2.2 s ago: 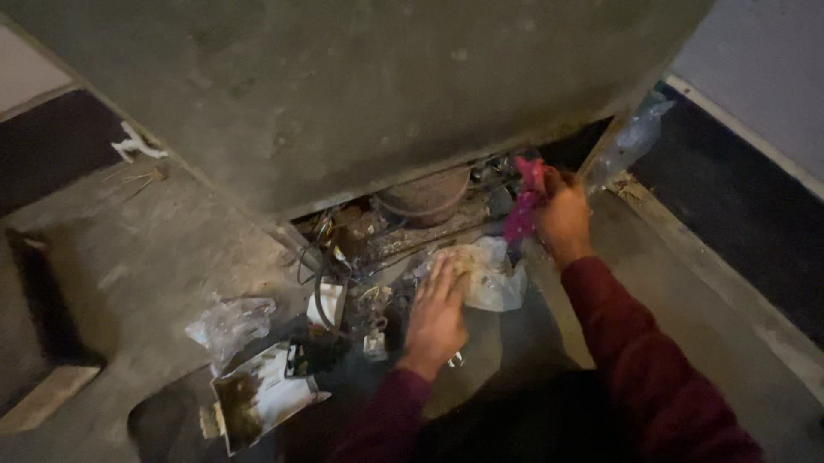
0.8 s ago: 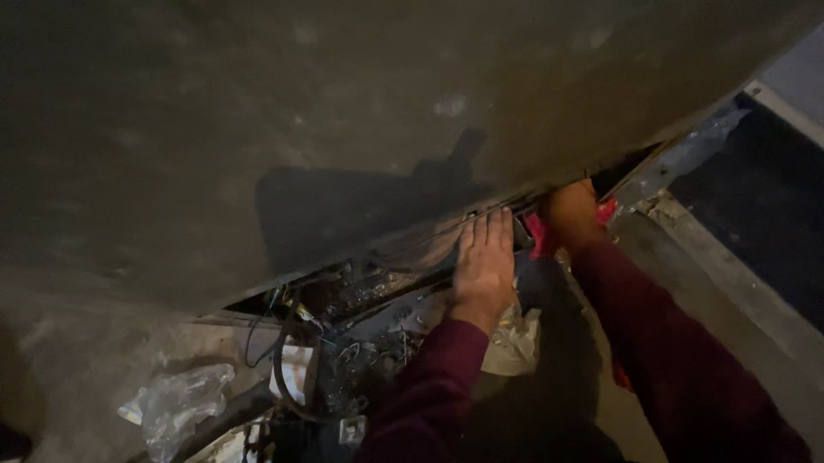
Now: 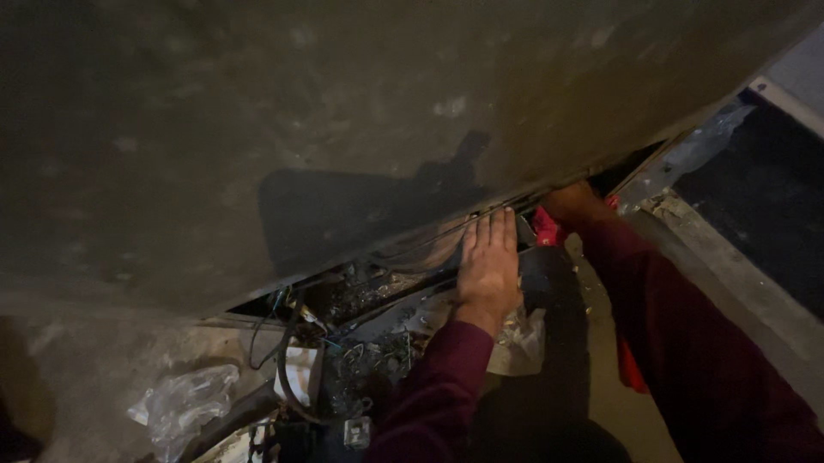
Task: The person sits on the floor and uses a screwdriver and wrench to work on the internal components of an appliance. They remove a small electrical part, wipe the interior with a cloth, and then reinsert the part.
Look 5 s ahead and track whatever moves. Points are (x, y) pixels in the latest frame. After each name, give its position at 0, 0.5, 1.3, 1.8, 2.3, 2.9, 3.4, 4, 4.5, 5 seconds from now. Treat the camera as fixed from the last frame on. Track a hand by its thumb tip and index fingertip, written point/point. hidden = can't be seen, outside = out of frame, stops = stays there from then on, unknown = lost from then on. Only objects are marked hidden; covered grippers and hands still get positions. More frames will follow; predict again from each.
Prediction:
red patterned cloth: (548, 226) (544, 233) (542, 225) (542, 241) (544, 238) (561, 234) (601, 217) (556, 242) (602, 216) (607, 219)
right hand: (537, 189)/(532, 164) (533, 213)/(529, 182) (534, 201)/(532, 179) (545, 222)/(544, 206) (545, 222)/(544, 212) (534, 249)/(534, 246) (543, 251)/(553, 227) (532, 234)/(542, 218) (533, 224)/(546, 221) (535, 233)/(540, 214)

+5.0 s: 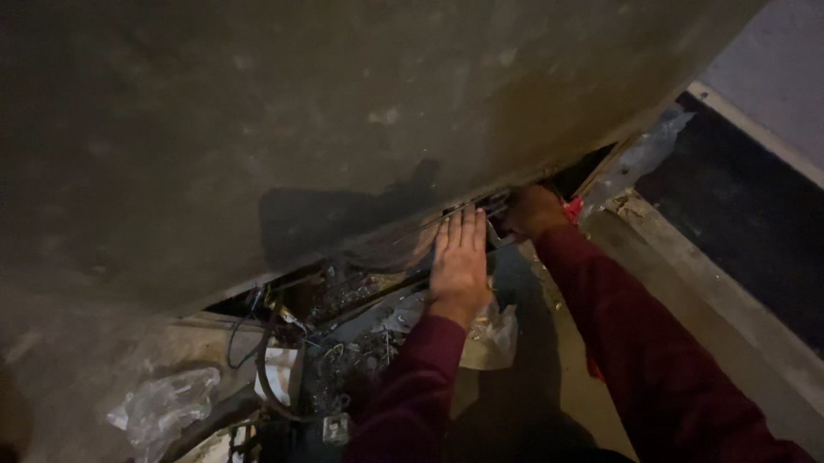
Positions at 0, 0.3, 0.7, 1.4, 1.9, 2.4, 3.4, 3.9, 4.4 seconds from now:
red patterned cloth: (569, 208) (568, 204) (553, 209) (442, 279) (453, 287) (467, 309) (540, 253) stops
small relay part: (335, 428) (335, 428) (335, 428) (335, 428) (335, 428) (335, 428) (335, 428) (339, 402) (417, 349)
white box-shaped electrical component: (278, 376) (278, 376) (278, 376) (278, 376) (278, 376) (278, 376) (278, 376) (278, 376) (260, 361)
black power cord: (260, 360) (260, 360) (260, 360) (260, 360) (260, 360) (260, 360) (260, 360) (260, 360) (195, 355)
left hand: (490, 279)/(478, 205) (485, 282)/(476, 206) (487, 284)/(475, 208) (327, 450)/(319, 411) (322, 450)/(295, 391) (324, 454)/(307, 395) outside/(315, 400) outside/(256, 404) (240, 368)/(205, 342)
right hand: (503, 225)/(508, 207) (515, 214)/(522, 210) (525, 209)/(539, 207) (463, 302)/(467, 263) (482, 332)/(483, 297) (486, 318)/(501, 314) (380, 415)/(379, 374) (347, 434)/(339, 365) (415, 369)/(433, 320)

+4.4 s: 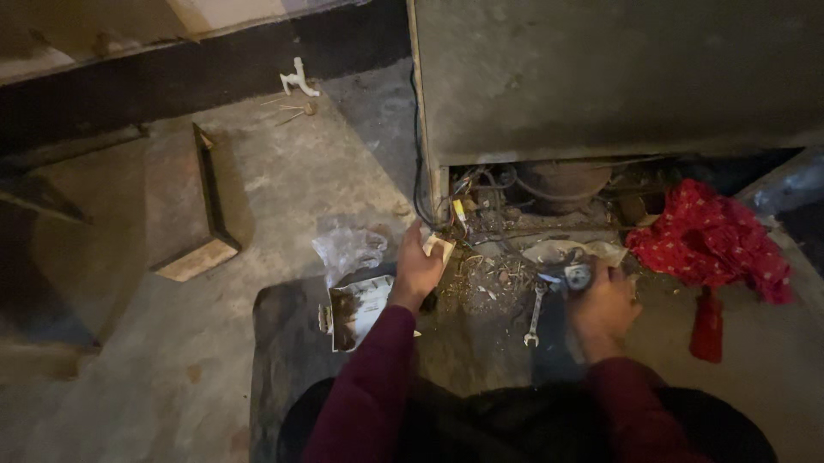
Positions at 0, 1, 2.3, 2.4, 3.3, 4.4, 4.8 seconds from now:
small relay part: (577, 275) (548, 265) stops
white box-shaped electrical component: (438, 250) (470, 272) (510, 288) (508, 279) (517, 246) (500, 258) (470, 243)
bundle of coloured wires with yellow connector: (458, 208) (469, 219) (474, 218) (472, 219) (499, 216) (489, 269) (493, 267)
black power cord: (422, 216) (434, 229) (434, 223) (429, 230) stops
left hand: (438, 241)/(417, 216) (461, 243)/(472, 253) (469, 241)/(464, 226) (474, 230)/(466, 218) (494, 214)/(483, 200) (488, 258)/(488, 257) (493, 257)/(498, 252)
right hand: (566, 293)/(598, 258) (472, 296)/(499, 256) (517, 258)/(509, 267) (515, 255)/(509, 257) (544, 245)/(550, 236) (509, 281)/(501, 278) (516, 236)/(525, 214)

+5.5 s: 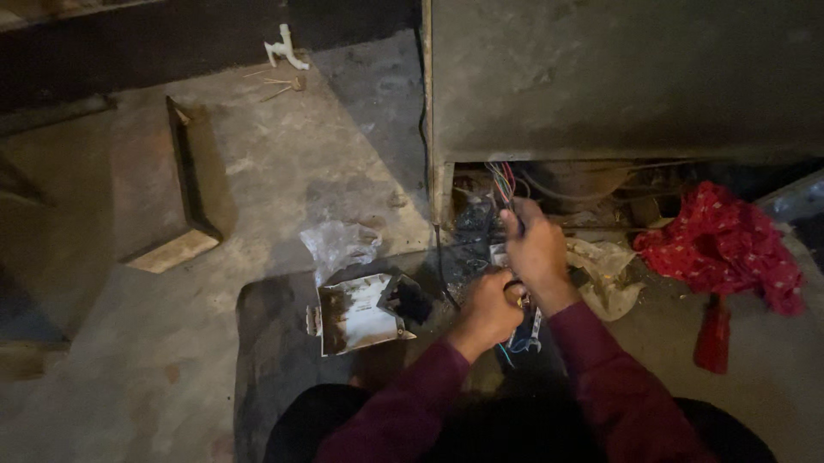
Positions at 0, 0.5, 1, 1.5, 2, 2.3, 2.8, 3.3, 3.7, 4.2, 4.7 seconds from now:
bundle of coloured wires with yellow connector: (514, 251) (512, 249) (506, 240) (504, 231) (500, 224) (496, 223) (497, 219) (488, 244) (484, 247) stops
left hand: (525, 289)/(522, 284) (515, 286)/(514, 282) (509, 289)/(509, 283) (502, 257)/(489, 236) (489, 224)/(463, 180) (493, 205)/(487, 194) (490, 209)/(485, 200) (463, 224)/(468, 217) (456, 239)/(464, 236) (453, 234)/(451, 227) (455, 231)/(463, 223)
right hand: (504, 213)/(514, 203) (501, 202)/(524, 179) (505, 202)/(519, 186) (509, 215)/(505, 203) (503, 229)/(504, 204) (498, 241)/(504, 199) (489, 247)/(513, 205) (512, 252)/(515, 238) (524, 246)/(523, 240) (508, 223)/(511, 219) (549, 292)/(545, 276)

